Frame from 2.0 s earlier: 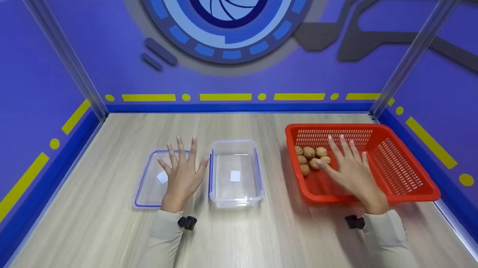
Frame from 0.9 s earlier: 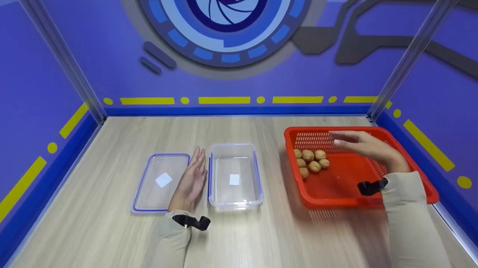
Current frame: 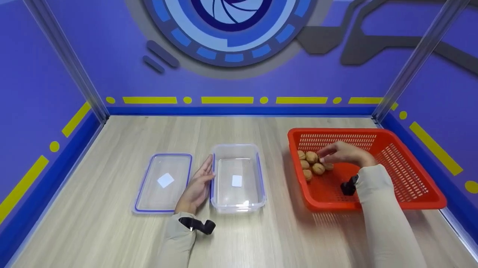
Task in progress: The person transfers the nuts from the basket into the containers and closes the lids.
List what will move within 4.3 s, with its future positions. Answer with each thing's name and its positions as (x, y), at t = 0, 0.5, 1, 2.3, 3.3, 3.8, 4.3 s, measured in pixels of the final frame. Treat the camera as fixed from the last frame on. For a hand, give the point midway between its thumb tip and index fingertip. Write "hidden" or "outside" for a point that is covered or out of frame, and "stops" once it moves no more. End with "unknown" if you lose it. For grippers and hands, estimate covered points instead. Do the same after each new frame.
light brown walnut: (318, 168) (318, 168) (316, 168) (317, 160) (291, 143) (267, 143) (248, 147)
right hand: (321, 160) (319, 168) (317, 171) (320, 161) (293, 145) (269, 146) (251, 149)

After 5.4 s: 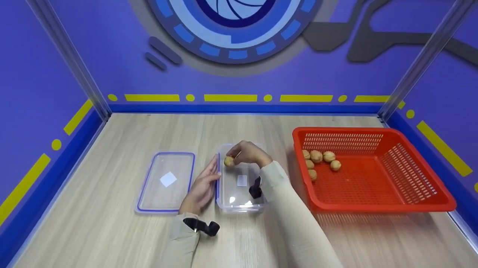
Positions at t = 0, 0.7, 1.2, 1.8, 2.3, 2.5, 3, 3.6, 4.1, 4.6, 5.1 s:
right hand: (233, 163) (232, 168) (233, 166) (239, 157) (249, 152) (255, 151) (275, 147) (296, 147) (306, 152) (311, 157) (310, 161)

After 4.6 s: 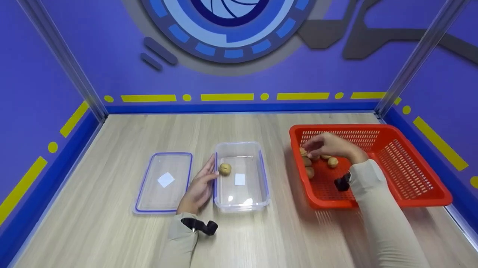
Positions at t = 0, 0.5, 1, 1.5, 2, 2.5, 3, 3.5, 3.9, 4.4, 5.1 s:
light brown walnut: (307, 162) (307, 162) (307, 162) (307, 162) (307, 163) (307, 162) (307, 162) (308, 158) (309, 156) (309, 146) (297, 138)
right hand: (308, 155) (308, 159) (307, 162) (308, 164) (307, 165) (307, 165) (307, 164) (310, 161) (312, 158) (312, 148) (299, 141)

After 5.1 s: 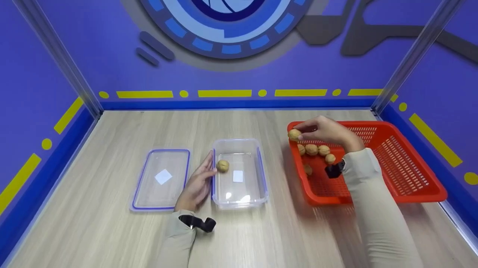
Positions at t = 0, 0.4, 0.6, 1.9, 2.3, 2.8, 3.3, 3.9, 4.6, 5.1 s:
light brown walnut: (295, 135) (282, 134) (277, 135) (234, 147) (231, 152) (231, 158) (232, 161) (235, 168) stops
right hand: (298, 137) (286, 137) (280, 138) (239, 150) (235, 154) (236, 159) (236, 161) (237, 160) (237, 158) (243, 151)

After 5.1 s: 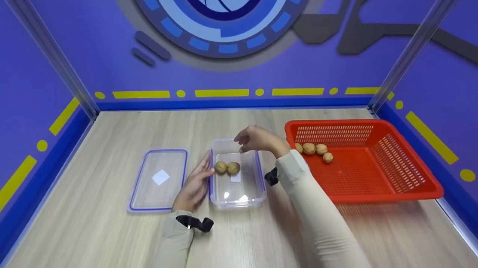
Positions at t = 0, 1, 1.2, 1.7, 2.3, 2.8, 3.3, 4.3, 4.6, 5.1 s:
right hand: (241, 151) (267, 143) (273, 142) (288, 141) (300, 147) (303, 160) (304, 167) (305, 172) stops

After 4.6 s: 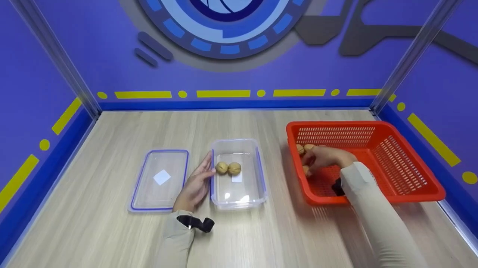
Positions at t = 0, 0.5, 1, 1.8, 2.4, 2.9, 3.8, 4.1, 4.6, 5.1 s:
light brown walnut: (307, 170) (307, 170) (308, 164) (307, 150) (299, 143) (286, 140) (255, 143) (247, 145) (237, 148) (231, 151)
right hand: (306, 173) (306, 173) (308, 168) (308, 153) (301, 146) (288, 143) (257, 146) (250, 147) (240, 151) (233, 153)

